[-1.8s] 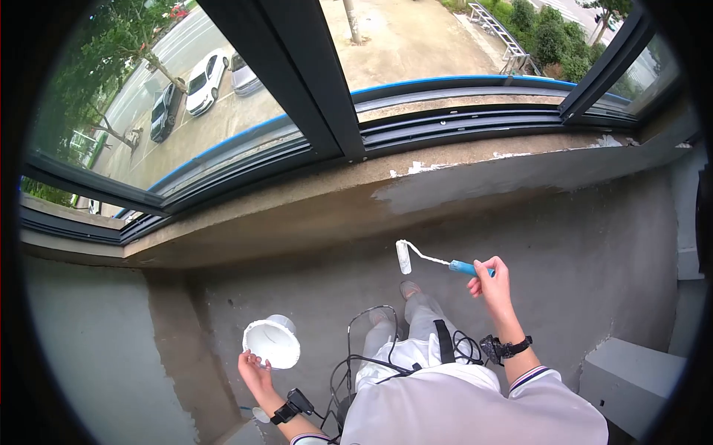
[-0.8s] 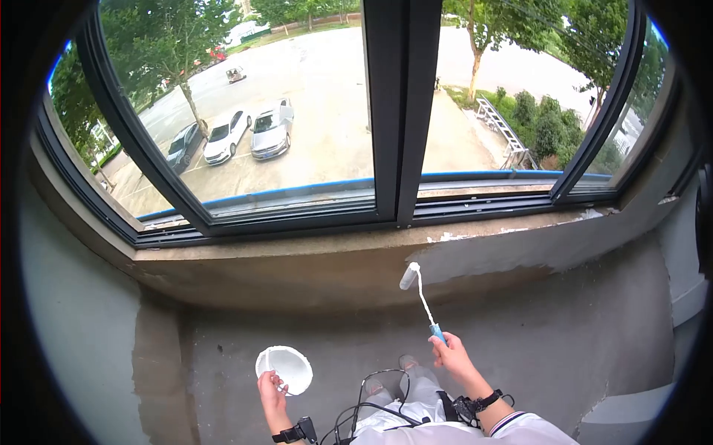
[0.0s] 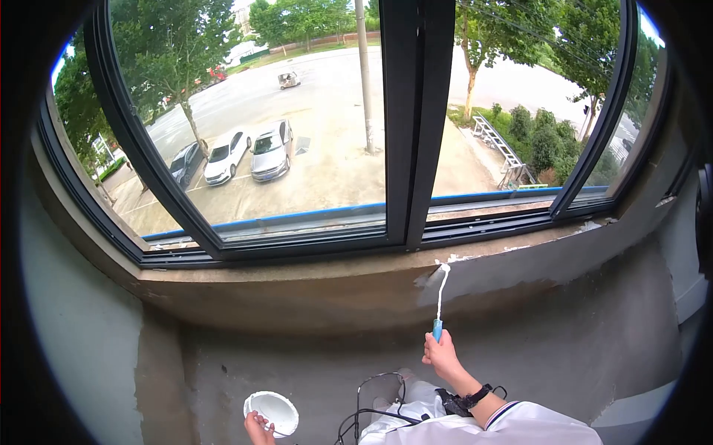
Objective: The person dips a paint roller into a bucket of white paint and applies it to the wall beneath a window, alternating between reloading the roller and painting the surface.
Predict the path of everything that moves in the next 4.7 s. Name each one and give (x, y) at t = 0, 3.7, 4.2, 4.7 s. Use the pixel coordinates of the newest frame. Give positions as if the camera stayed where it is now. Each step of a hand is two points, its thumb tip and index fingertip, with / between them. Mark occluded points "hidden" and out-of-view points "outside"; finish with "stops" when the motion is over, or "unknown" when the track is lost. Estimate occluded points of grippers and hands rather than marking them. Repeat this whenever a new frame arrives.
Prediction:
small paint roller with blue handle: (440, 298) hidden hidden (418, 300)
small white paint bucket: (271, 414) hidden hidden (246, 355)

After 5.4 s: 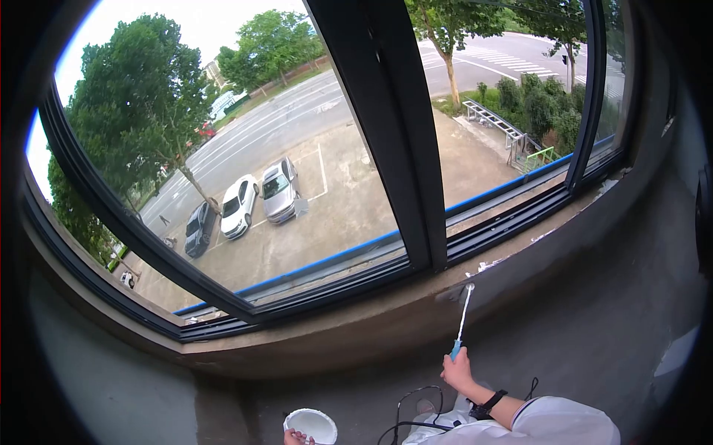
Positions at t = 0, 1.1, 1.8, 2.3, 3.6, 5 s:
small paint roller with blue handle: (462, 319) (450, 321) (436, 331) (500, 296) (416, 343) (452, 327)
small white paint bucket: (310, 428) (315, 418) (312, 417) (341, 399) (288, 433) (326, 430)
left hand: (304, 440)/(290, 431) (302, 428)/(293, 420) (295, 426)/(290, 418) (311, 409)/(316, 406) (280, 437)/(280, 437) (309, 440)/(310, 442)
right hand: (446, 357)/(454, 356) (430, 362)/(440, 360) (422, 371)/(431, 369) (482, 321)/(486, 319) (403, 374)/(408, 372) (435, 359)/(442, 355)

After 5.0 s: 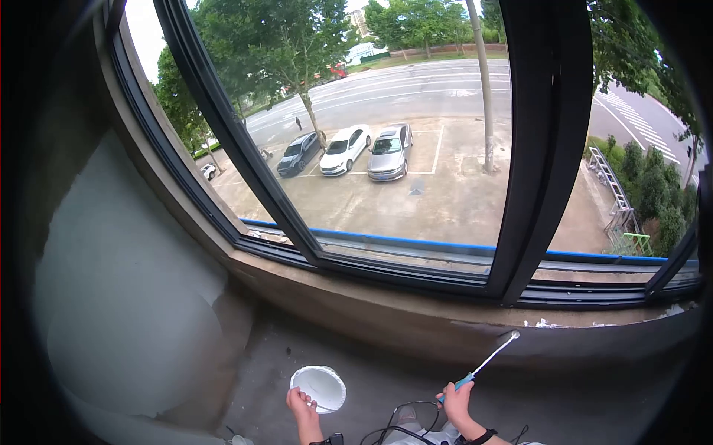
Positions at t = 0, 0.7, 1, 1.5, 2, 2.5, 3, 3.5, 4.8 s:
small paint roller with blue handle: (485, 363) (459, 355) (515, 358) (541, 357) (483, 357) (425, 354) (504, 362) stops
small white paint bucket: (319, 389) (293, 370) (335, 354) (369, 356) (318, 373) (284, 387) (323, 370) (344, 369) (362, 380)
left hand: (298, 389)/(297, 392) (275, 369)/(278, 370) (311, 353)/(316, 354) (345, 352)/(347, 349) (286, 373)/(286, 368) (268, 387)/(266, 380) (304, 379)/(301, 369) (312, 369)/(313, 374) (334, 379)/(332, 378)
right hand: (452, 383)/(460, 383) (420, 379)/(429, 381) (479, 376)/(486, 378) (509, 373)/(514, 375) (444, 382)/(453, 383) (391, 386)/(401, 387) (472, 375)/(479, 376) (469, 370)/(476, 371) (481, 370)/(484, 370)

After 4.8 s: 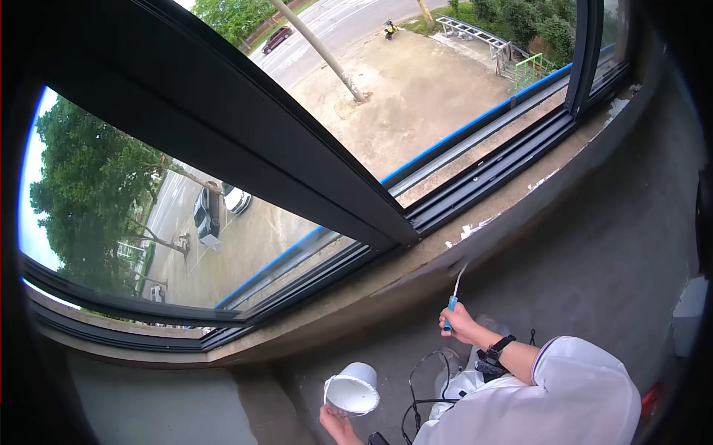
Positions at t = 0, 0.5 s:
small paint roller with blue handle: (456, 289) (444, 299)
right hand: (441, 314)/(445, 312) (428, 326)/(430, 323)

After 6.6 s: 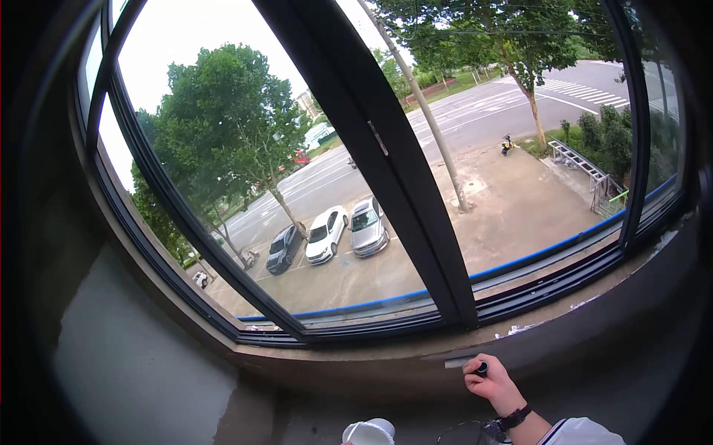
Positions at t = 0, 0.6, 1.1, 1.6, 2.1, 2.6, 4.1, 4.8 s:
small paint roller with blue handle: (468, 363) (477, 370) (482, 374) (481, 367) (481, 369) stops
small white paint bucket: (369, 434) (374, 438) (379, 441) (384, 426) (381, 415) (370, 426) (372, 419) (370, 436)

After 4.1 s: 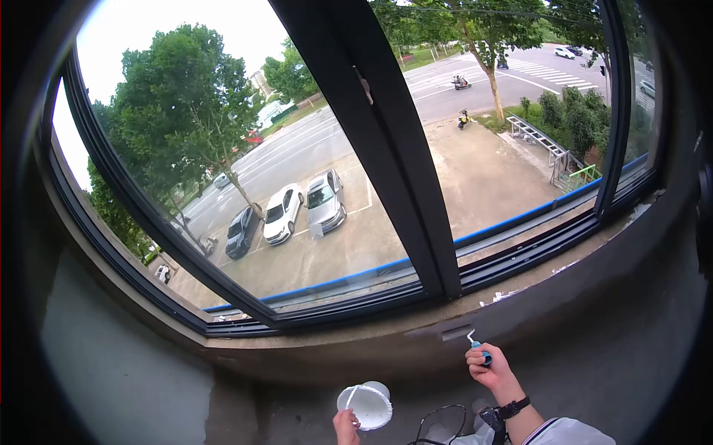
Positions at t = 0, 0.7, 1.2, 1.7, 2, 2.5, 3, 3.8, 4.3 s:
small paint roller with blue handle: (472, 342) (468, 343) (464, 341) (456, 339) (444, 336) (453, 341) (460, 336) (446, 349) (438, 370)
small white paint bucket: (365, 405) (366, 422) (360, 406) (355, 390) (350, 402) (343, 381) (365, 378) (304, 438) (294, 430)
left hand: (347, 410)/(353, 413) (349, 431)/(352, 432) unknown
right hand: (478, 348)/(483, 353) (464, 351)/(468, 355) unknown

